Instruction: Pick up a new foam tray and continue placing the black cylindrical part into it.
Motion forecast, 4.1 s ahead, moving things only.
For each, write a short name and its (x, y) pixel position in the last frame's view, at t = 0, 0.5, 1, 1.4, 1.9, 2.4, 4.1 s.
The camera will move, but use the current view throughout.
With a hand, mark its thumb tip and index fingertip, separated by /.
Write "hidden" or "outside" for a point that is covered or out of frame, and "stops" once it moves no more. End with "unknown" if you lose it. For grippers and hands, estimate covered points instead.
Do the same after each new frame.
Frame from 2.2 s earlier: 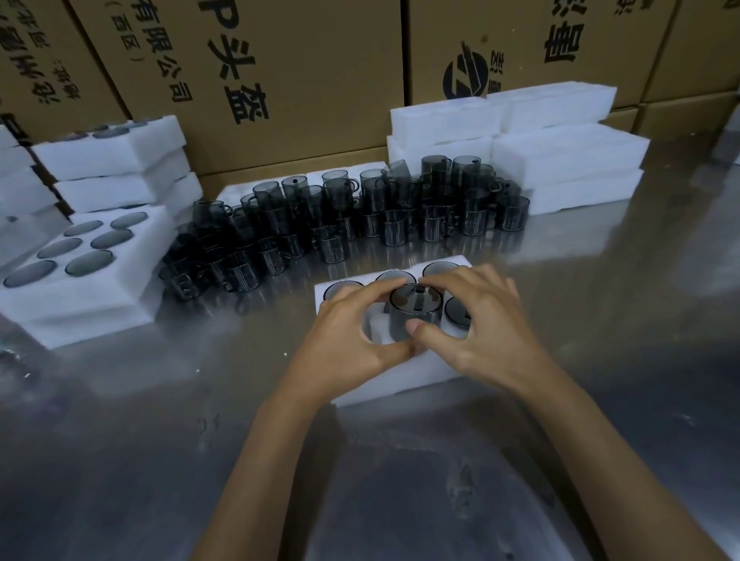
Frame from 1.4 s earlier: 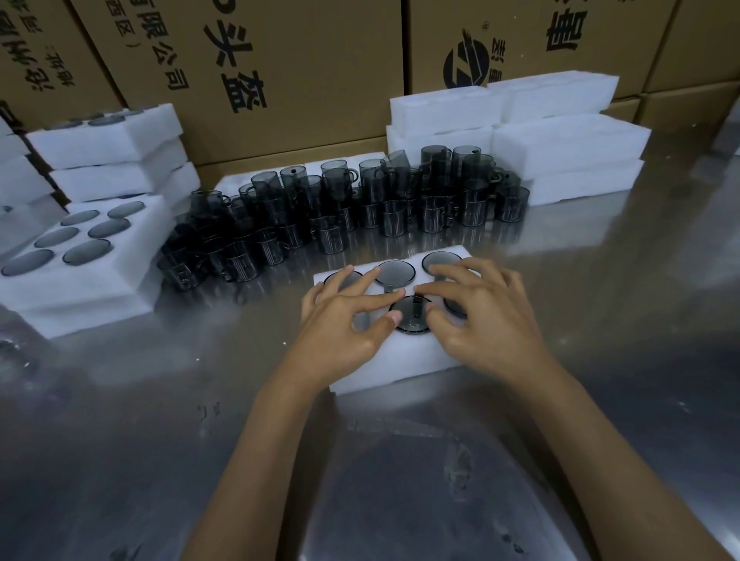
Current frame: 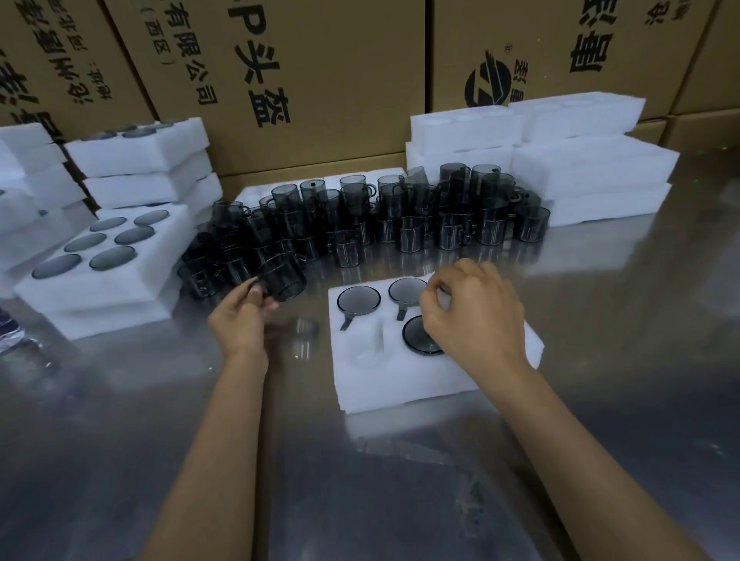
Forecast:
white foam tray: (425, 344) (425, 344) (425, 344) (425, 344) (425, 344) (425, 344) (398, 281)
smoky black glass cup: (423, 334) (423, 334) (423, 334) (423, 334) hidden hidden (408, 299)
smoky black glass cup: (281, 276) (371, 289) (368, 324) (363, 340) (363, 343) (366, 344) (348, 312)
left hand: (256, 292)/(254, 282) (357, 276)/(359, 255) (369, 292)/(378, 279) (376, 305)/(389, 292) (358, 285)/(356, 267) (362, 304)/(347, 277) (358, 290)/(350, 268)
right hand: (437, 289)/(435, 291) (362, 324)/(374, 239) (340, 359)/(374, 308) (365, 332)/(386, 319) (361, 330)/(369, 275) (358, 343)/(367, 286) (473, 257)/(464, 247)

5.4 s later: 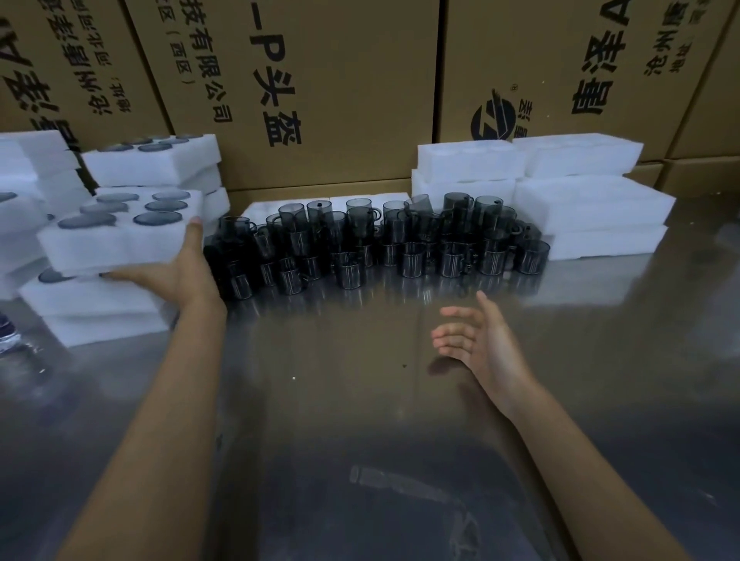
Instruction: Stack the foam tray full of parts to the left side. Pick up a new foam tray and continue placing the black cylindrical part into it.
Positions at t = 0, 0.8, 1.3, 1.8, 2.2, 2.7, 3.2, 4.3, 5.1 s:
white foam tray: (125, 230) (103, 236) (106, 228) (112, 231) stops
white foam tray: (593, 202) (593, 202) (593, 202) (593, 202) (593, 202) (596, 201) (607, 193) (442, 366) (442, 383)
smoky black glass cup: (166, 206) (143, 211) (138, 203) (139, 205) hidden hidden hidden hidden hidden
smoky black glass cup: (157, 217) (121, 230) (116, 220) (117, 221) hidden hidden hidden hidden hidden
smoky black glass cup: hidden hidden hidden hidden hidden hidden hidden (464, 233) (434, 230)
left hand: (192, 205)/(122, 269) (185, 271)/(123, 280) (182, 241)/(125, 258) (398, 325)/(405, 294) (442, 308)/(440, 303) (442, 276)/(436, 278) (429, 283)/(429, 289) (361, 320)/(357, 299) (349, 284)/(359, 283)
right hand: (475, 293)/(437, 316) (464, 299)/(433, 319) (459, 304)/(433, 321) (454, 314)/(434, 323) (486, 267)/(478, 265) (538, 226)/(559, 209) (531, 204)/(549, 191) (401, 297)/(409, 295) (430, 228)/(433, 220)

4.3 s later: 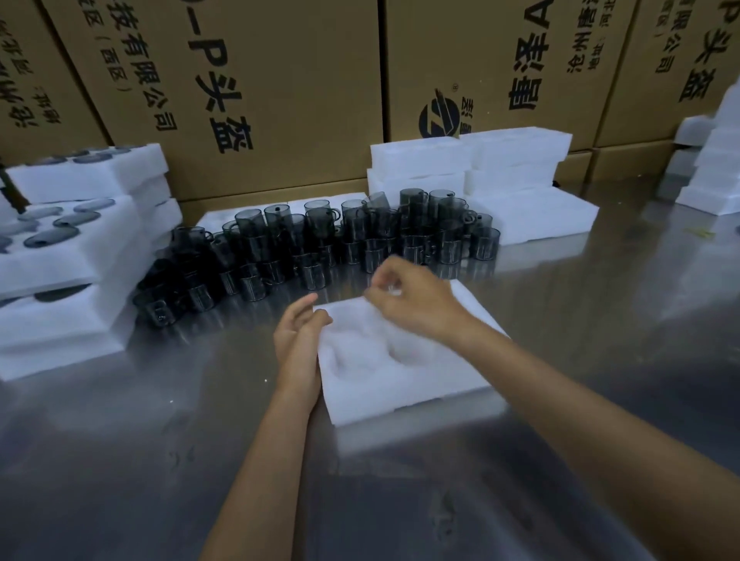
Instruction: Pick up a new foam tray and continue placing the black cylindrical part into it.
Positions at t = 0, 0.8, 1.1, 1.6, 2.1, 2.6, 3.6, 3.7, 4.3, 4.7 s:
white foam tray: (410, 353) (412, 370) stops
smoky black glass cup: (417, 223) (392, 225) (392, 225) (358, 279) (333, 294) (342, 302) (329, 313) (331, 323) (325, 333) (328, 337)
left hand: (328, 317)/(322, 297) (313, 283)/(323, 282) (351, 303)/(361, 299) (342, 335)/(346, 333) (320, 319)/(311, 280) (352, 338)/(324, 279) (335, 324)/(339, 325) (333, 323)/(333, 334) (335, 333)/(323, 296) (318, 332)/(313, 297)
right hand: (364, 289)/(371, 287) (388, 223)/(390, 216) (389, 234)/(392, 227) (363, 290)/(376, 283) (337, 315)/(347, 301) (339, 326)/(340, 284) (346, 324)/(333, 297) (347, 335)/(335, 296) (346, 322)/(339, 324) (345, 330)/(341, 315)

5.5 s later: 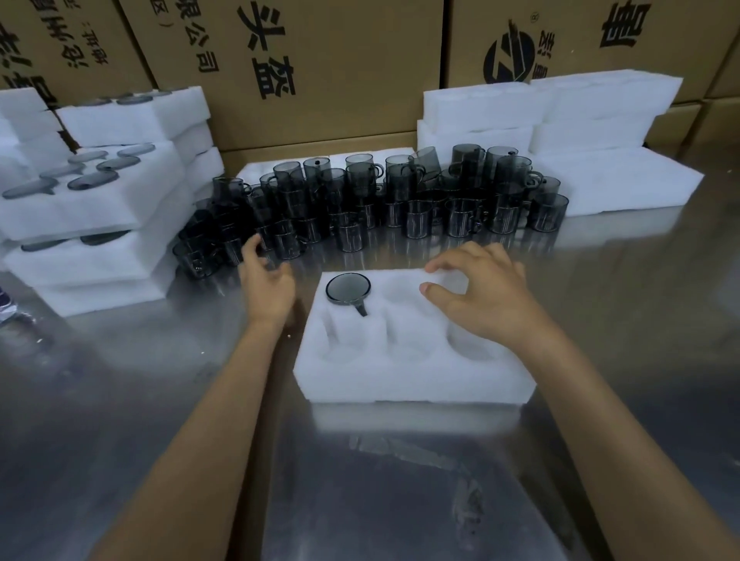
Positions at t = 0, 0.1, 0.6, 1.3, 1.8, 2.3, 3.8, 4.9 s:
smoky black glass cup: (286, 241) (286, 241) (283, 242) (390, 233) (401, 257) (399, 282) (402, 295) (402, 295)
smoky black glass cup: (349, 234) (349, 234) (349, 234) (349, 234) (349, 234) (349, 234) (358, 249) (484, 258)
left hand: (283, 265)/(259, 237) (282, 258)/(264, 226) (288, 250)/(280, 247) (392, 268)/(387, 257) (410, 289)/(390, 226) (405, 299)/(385, 246) (367, 253)/(360, 248) (484, 252)/(469, 223)
right hand: (423, 280)/(424, 266) (420, 281)/(424, 269) (421, 283)/(413, 272) (428, 268)/(413, 226) (433, 264)/(425, 246) (422, 277)/(409, 253) (498, 263)/(487, 261) (496, 235)/(481, 219)

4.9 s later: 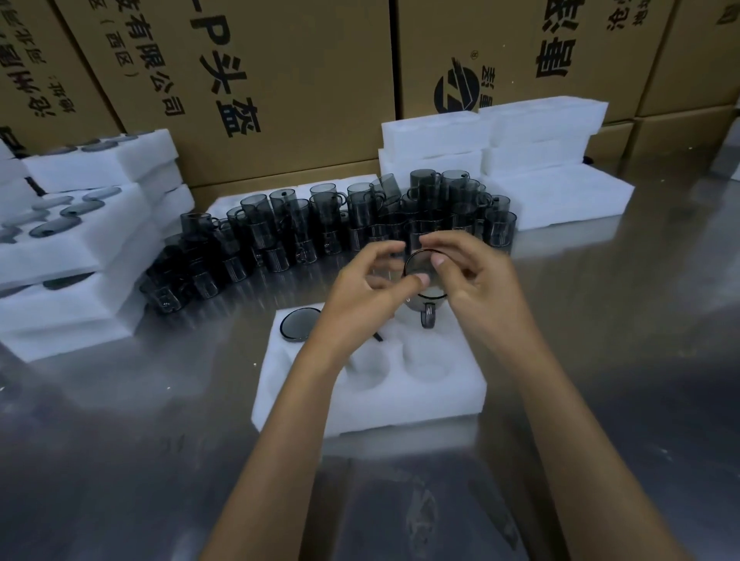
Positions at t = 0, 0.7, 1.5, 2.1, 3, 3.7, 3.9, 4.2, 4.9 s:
smoky black glass cup: (425, 279) (415, 297) (408, 301) stops
smoky black glass cup: (382, 236) (382, 236) (382, 236) (421, 235) (422, 292) (424, 346) (424, 349) (426, 353) (420, 338)
left hand: (425, 274)/(412, 247) (428, 303)/(410, 288) (387, 288)/(392, 276) (423, 252)/(419, 243) (386, 273)/(394, 262) (416, 309)/(405, 302) (421, 317)/(410, 304) (416, 321)/(388, 286) (375, 249)/(364, 233)
right hand: (436, 257)/(422, 243) (432, 281)/(417, 271) (428, 286)/(425, 284) (458, 281)/(446, 283) (404, 308)/(421, 267) (432, 308)/(420, 321) (427, 320)/(420, 323) (422, 327)/(443, 289) (451, 280)/(438, 281)

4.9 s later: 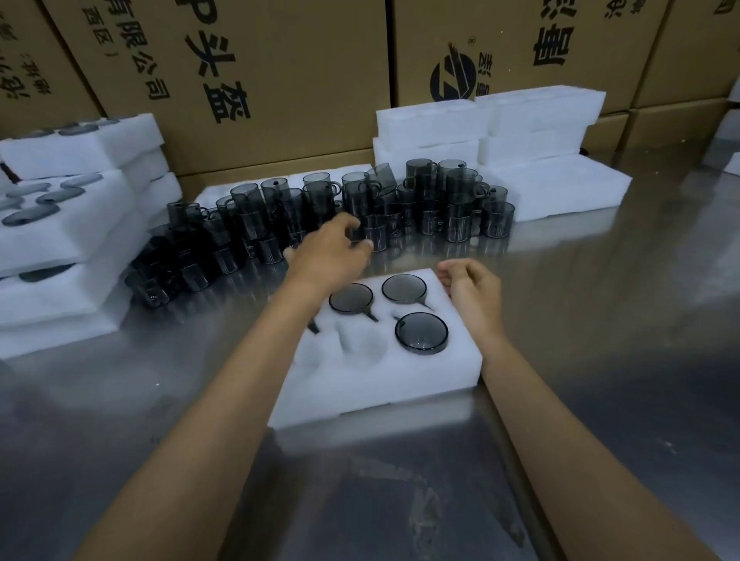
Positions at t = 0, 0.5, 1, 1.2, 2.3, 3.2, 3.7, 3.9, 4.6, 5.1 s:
smoky black glass cup: (355, 197) (349, 201) (357, 208) (380, 230) (359, 338) stops
smoky black glass cup: (149, 288) (149, 288) (149, 288) (149, 288) (149, 288) (149, 288) (149, 285) (148, 288) (266, 262) (347, 279)
left hand: (372, 239)/(361, 222) (350, 204)/(353, 195) (370, 219)/(362, 215) (397, 256)/(372, 193) (342, 322)/(320, 276) (308, 291)/(297, 270) (180, 300)/(132, 281) (175, 305)/(150, 293) (284, 278)/(260, 271) (339, 310)/(325, 244)
right hand: (449, 271)/(437, 272) (448, 267)/(436, 266) (441, 252)/(434, 248) (411, 238)/(406, 222) (359, 308)/(362, 315) (364, 308)/(370, 290) (389, 287)/(386, 291) (391, 287)/(387, 290) (385, 280)/(381, 258) (342, 309)/(347, 252)

